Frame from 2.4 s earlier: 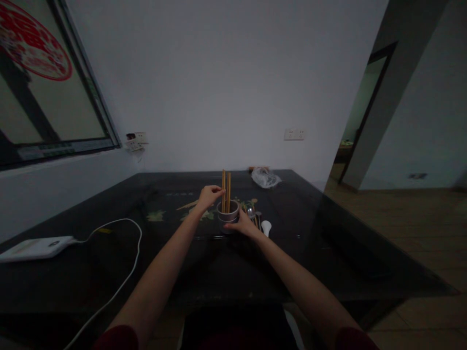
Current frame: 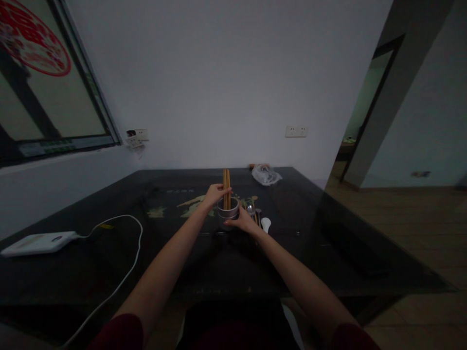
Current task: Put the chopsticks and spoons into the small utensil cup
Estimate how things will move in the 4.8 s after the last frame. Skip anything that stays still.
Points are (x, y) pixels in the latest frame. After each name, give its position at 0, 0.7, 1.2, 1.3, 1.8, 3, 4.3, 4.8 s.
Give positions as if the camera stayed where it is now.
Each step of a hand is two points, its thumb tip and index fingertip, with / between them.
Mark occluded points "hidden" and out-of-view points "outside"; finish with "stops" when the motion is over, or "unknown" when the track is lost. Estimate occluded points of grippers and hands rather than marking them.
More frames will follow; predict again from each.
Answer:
pair of wooden chopsticks: (255, 218) (255, 218) (255, 218) (255, 218) (255, 218) (255, 218) (257, 229) (257, 227)
left hand: (233, 189)/(231, 189) (231, 189)/(228, 190) (230, 189)/(227, 190) (227, 188)/(226, 188) (217, 209)/(221, 208) (210, 207)/(211, 202) (255, 236)/(258, 231) (256, 238)/(259, 230)
right hand: (224, 224)/(230, 201) (225, 223)/(231, 200) (224, 224)/(231, 200) (224, 224)/(231, 200) (225, 225)/(231, 202) (236, 227)/(235, 201) (257, 218)/(258, 219) (257, 221)/(260, 218)

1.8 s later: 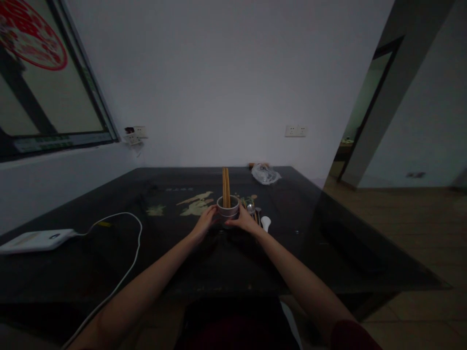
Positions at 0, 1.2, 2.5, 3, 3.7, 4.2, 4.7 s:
pair of wooden chopsticks: (256, 216) (256, 216) (257, 227) (257, 225) (259, 224) (259, 223) (253, 219)
left hand: (218, 208)/(221, 206) (210, 205)/(211, 201) (255, 234)/(258, 230) (256, 236)/(259, 229) (256, 235)/(259, 231) (256, 235)/(259, 232) (254, 232)/(251, 235)
right hand: (226, 224)/(231, 200) (236, 225)/(235, 200) (257, 217)/(258, 218) (257, 219)/(259, 217) (257, 219)/(260, 214) (259, 215)/(261, 214) (254, 213)/(256, 215)

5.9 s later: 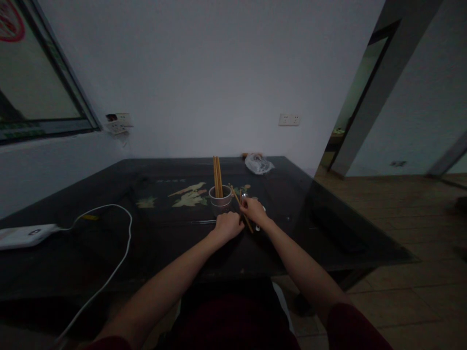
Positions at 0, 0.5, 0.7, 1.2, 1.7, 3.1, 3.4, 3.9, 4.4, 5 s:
pair of wooden chopsticks: (242, 209) (241, 208) (242, 208) (251, 196) (249, 192) (255, 193) (254, 196) (256, 183) (227, 167) (225, 177)
left hand: (243, 222)/(237, 222) (242, 220)/(237, 221) (242, 219)/(237, 221) (246, 207)/(242, 217) (247, 210)/(246, 216) (252, 222)/(251, 222) (249, 216)/(248, 218) (215, 200)/(205, 187) unknown
right hand: (242, 207)/(242, 208) (242, 207)/(243, 208) (242, 205)/(243, 207) (252, 187)/(255, 192) (249, 188)/(252, 192) (253, 186)/(254, 187) (254, 187)/(255, 189) (259, 173)/(259, 174) (224, 162)/(226, 164) (223, 180)/(224, 180)

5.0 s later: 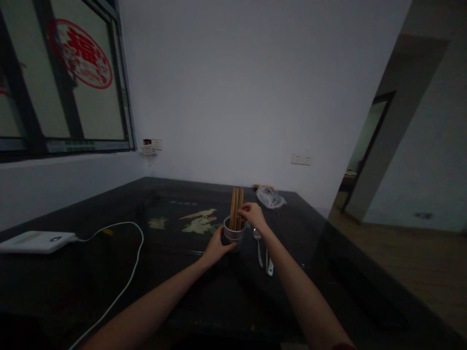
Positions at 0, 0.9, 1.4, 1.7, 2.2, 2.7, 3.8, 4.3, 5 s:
shiny metal spoon: (259, 247) (259, 247) (259, 247) (259, 247) (259, 247) (259, 233) (259, 242) (266, 236) (225, 199)
left hand: (236, 244)/(230, 226) (236, 244)/(229, 227) (235, 244)/(229, 226) (230, 234)/(224, 219) (238, 246)/(245, 245) (268, 243)/(266, 242) (258, 248)/(256, 248) (267, 240)/(264, 242) (227, 203)/(229, 208)
right hand: (237, 211)/(238, 211) (238, 210)/(239, 206) (264, 222)/(263, 217) (269, 228)/(267, 227) (268, 233)/(266, 234) (270, 236)/(268, 236) (270, 236)/(268, 235) (278, 230)/(276, 231) (256, 219)/(254, 218)

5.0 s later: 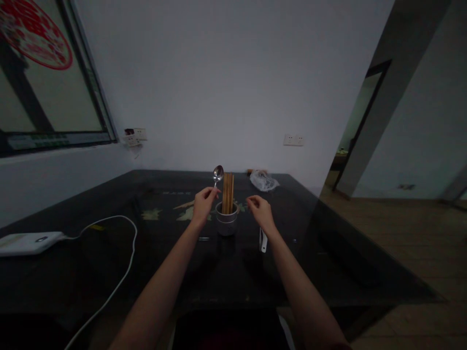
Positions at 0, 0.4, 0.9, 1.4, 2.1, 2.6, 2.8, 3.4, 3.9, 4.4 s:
shiny metal spoon: (215, 186) (210, 190) (219, 197) (220, 201) (221, 207) stops
left hand: (217, 190)/(220, 194) (212, 187)/(218, 191) (219, 193)/(221, 196) (224, 200)/(222, 198) (219, 199)/(222, 199) (212, 195)/(213, 188) (208, 195)/(208, 191) (232, 228)/(237, 228) (244, 252)/(248, 252) (237, 245)/(233, 247)
right hand: (249, 203)/(247, 203) (243, 205)/(243, 200) (224, 230)/(230, 207) (225, 229)/(230, 210) (226, 229)/(230, 211) (226, 230)/(230, 210) (226, 231)/(229, 210) (250, 218)/(249, 210) (259, 220)/(264, 220) (259, 216)/(259, 218)

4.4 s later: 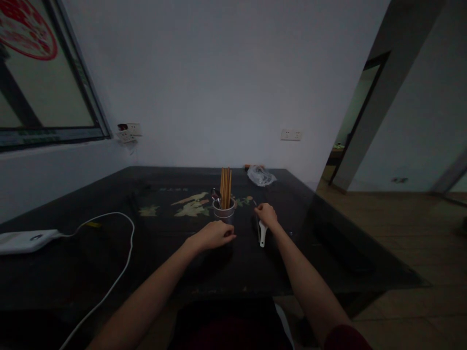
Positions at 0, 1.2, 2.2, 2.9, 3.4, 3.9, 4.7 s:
dark long-handled metal spoon: (258, 219) (262, 187) (230, 196) stops
left hand: (234, 237)/(230, 240) (226, 219)/(223, 204) (228, 221)/(225, 204) (228, 220)/(225, 204) (228, 221)/(224, 204) (228, 221)/(224, 205) (225, 216)/(222, 201)
right hand: (256, 209)/(256, 212) (274, 178)/(274, 183) (232, 192)/(233, 195) (234, 193)/(235, 197) (234, 192)/(234, 196) (233, 193)/(234, 195) (256, 197)/(257, 202)

